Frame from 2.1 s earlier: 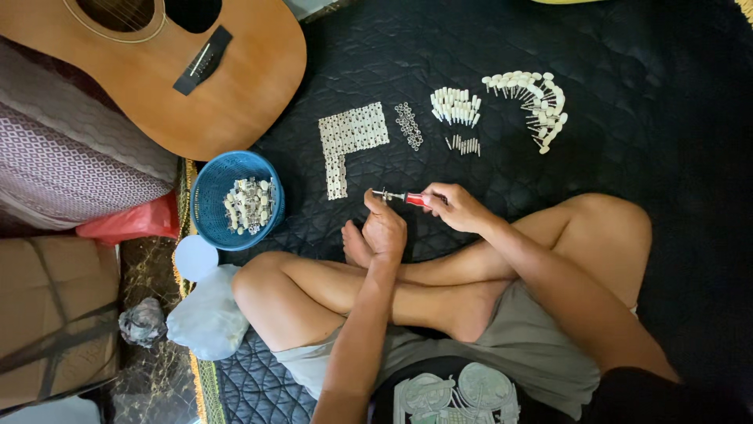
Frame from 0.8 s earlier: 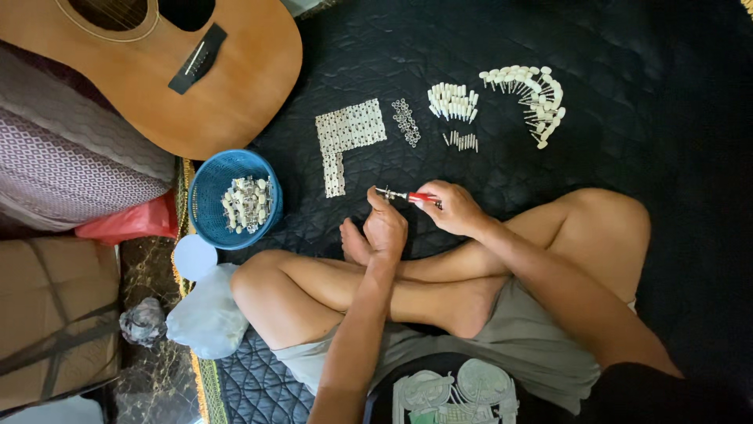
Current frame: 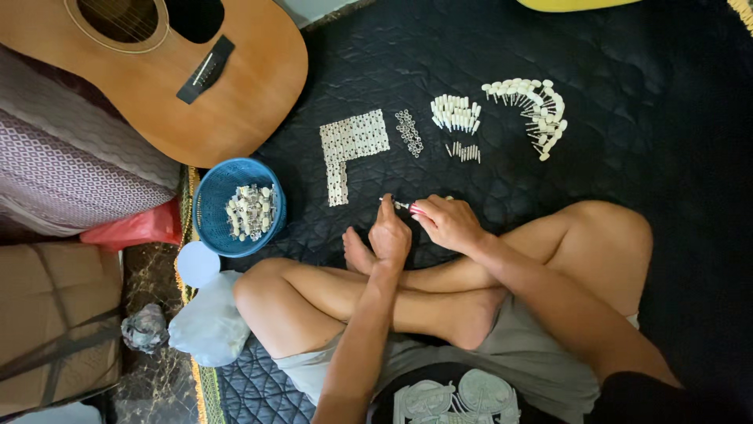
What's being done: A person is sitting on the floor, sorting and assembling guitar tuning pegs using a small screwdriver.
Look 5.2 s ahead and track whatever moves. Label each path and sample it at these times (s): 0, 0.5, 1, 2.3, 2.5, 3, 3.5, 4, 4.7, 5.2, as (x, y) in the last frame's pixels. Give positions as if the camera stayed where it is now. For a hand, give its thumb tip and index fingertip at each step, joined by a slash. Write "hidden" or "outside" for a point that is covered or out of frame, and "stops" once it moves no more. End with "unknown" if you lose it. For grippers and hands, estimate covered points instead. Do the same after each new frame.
metal tuner plate assembly: (394, 204) (398, 207) (394, 208) (395, 209) (405, 211) (408, 211) (408, 215) (409, 212) stops
left hand: (391, 215)/(390, 195) (395, 217)/(392, 198) (396, 221)/(394, 200) (389, 204)/(398, 204) (398, 207)/(407, 206) (404, 206)/(414, 207) (405, 209)/(413, 217) (405, 206)/(413, 218) (400, 204)/(411, 205) (400, 208)/(411, 210)
right hand: (418, 217)/(414, 207) (418, 219)/(418, 211) (417, 222)/(419, 215) (427, 224)/(428, 207) (416, 213)/(413, 215) (411, 217)/(415, 222) (413, 219)/(417, 220) (412, 207)/(420, 222) (408, 218)/(411, 211) (409, 224)/(410, 213)

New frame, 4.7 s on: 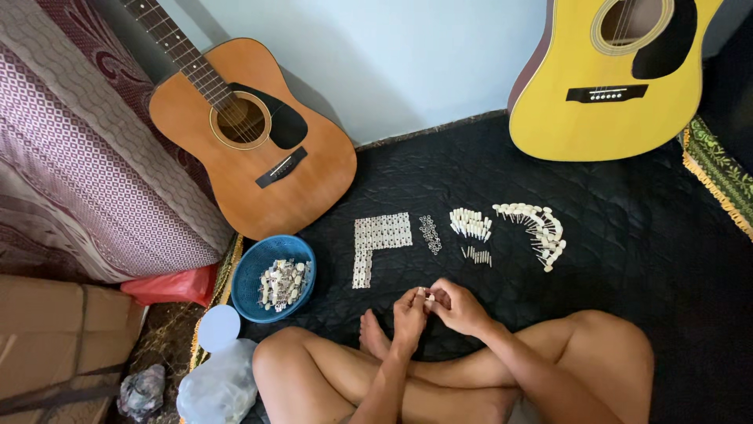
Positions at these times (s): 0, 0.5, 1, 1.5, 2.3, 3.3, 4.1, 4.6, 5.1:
right hand: (428, 304)/(431, 298) (429, 308)/(430, 299) (430, 309)/(429, 299) (434, 311)/(429, 298) (433, 311)/(431, 301) (432, 307)/(434, 299) (435, 307)/(436, 301) (468, 285)/(477, 284) (548, 268)/(558, 273)

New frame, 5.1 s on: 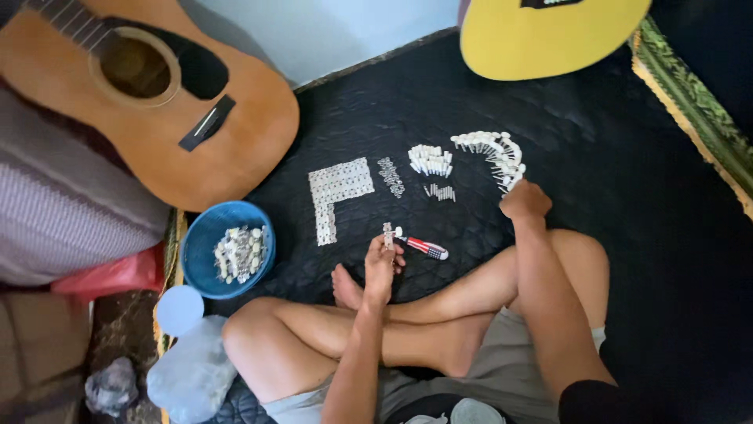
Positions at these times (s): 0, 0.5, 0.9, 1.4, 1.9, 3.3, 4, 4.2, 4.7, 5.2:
white-knob tuning peg: (503, 195) (499, 197) (478, 197) (403, 241) (401, 239) (393, 247) (392, 250) (391, 250) hidden hidden
left hand: (392, 250)/(392, 237) (395, 255)/(397, 237) (389, 250)/(391, 237) (390, 247)/(393, 236) (395, 249)/(396, 232) (378, 251)/(390, 248) (379, 250)/(389, 249) (376, 252)/(386, 250) stops
right hand: (508, 194)/(517, 198) (501, 197)/(513, 194) (483, 197)/(484, 195) (403, 243)/(396, 238) (404, 241)/(397, 238) (394, 250)/(387, 250) (392, 251)/(386, 254) (392, 251)/(385, 253) (393, 256)/(382, 257) (391, 256)/(381, 260)

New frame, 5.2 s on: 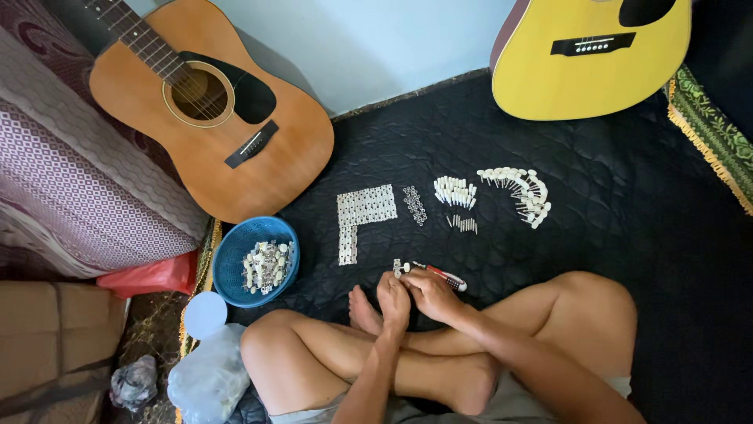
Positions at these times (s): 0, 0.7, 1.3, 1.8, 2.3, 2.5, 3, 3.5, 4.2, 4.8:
left hand: (390, 280)/(401, 281) (396, 271)/(406, 272) (398, 272)/(405, 274) (392, 272)/(399, 272) (395, 272)/(402, 272) (398, 273)/(407, 271) (394, 273)/(403, 272) (395, 269)/(403, 269) (405, 265)/(417, 267) (397, 263)/(409, 266)
right hand: (407, 282)/(397, 284) (416, 277)/(410, 277) (411, 273)/(412, 284) (410, 278)/(407, 275) (411, 272)/(412, 278) (415, 279)/(406, 267) (413, 278)/(412, 276) (409, 271)/(409, 275) (414, 262)/(411, 266) (409, 265)/(412, 265)

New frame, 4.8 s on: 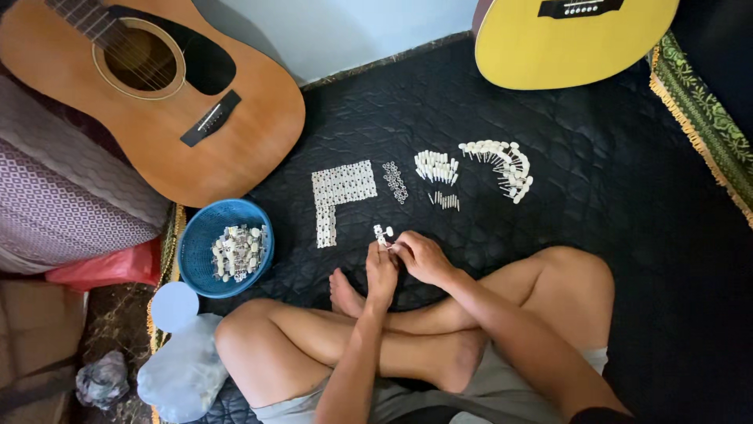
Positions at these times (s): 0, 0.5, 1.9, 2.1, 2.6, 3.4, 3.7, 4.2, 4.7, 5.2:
metal tuner plate assembly: (381, 238) (383, 238) (382, 231) (382, 232) (387, 233) (392, 228) (390, 234) (397, 240) (403, 240) (404, 238)
white-knob tuning peg: (393, 247) (394, 245) (395, 240) (395, 240) (399, 242) (403, 232) (402, 237) (408, 248) stops
small metal string post: hidden hidden hidden hidden hidden hidden (419, 213) (404, 232) stops
left hand: (380, 245)/(392, 248) (380, 244)/(391, 246) (384, 238)/(391, 236) (390, 239)/(392, 236) (395, 239)/(397, 237) (396, 239)/(394, 229) (394, 245)/(394, 234) (399, 252)/(396, 241) stops
right hand: (393, 247)/(396, 247) (395, 243)/(399, 253) (410, 232)/(411, 227) (410, 232)/(411, 227) (426, 213)/(423, 213) (427, 208)/(429, 211) (420, 213)/(418, 208) (405, 240)/(402, 232) stops

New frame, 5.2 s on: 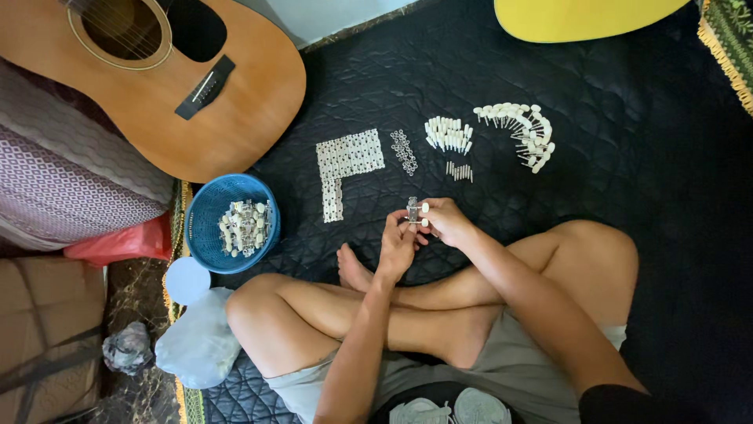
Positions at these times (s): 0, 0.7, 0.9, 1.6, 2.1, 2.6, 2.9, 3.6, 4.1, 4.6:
metal tuner plate assembly: (413, 213) (407, 213) (403, 213) (395, 210) (395, 211) (394, 211) (396, 210) (406, 215) stops
white-knob tuning peg: (422, 223) (417, 221) (414, 220) (405, 215) (406, 217) (406, 217) (407, 216) hidden hidden hidden
small metal gear: hidden hidden hidden hidden hidden (417, 169) (413, 173) (407, 218) stops
left hand: (412, 226)/(409, 213) (408, 225)/(408, 213) (405, 226)/(407, 216) (398, 222)/(398, 213) (399, 224)/(398, 214) (399, 222)/(397, 212) (398, 223)/(395, 212) stops
right hand: (414, 214)/(411, 211) (411, 211)/(410, 218) (424, 199)/(419, 200) (423, 175)/(411, 168) (419, 171)/(419, 171) (420, 171)/(423, 169) (418, 169)/(415, 170) (413, 221)/(408, 217) stops

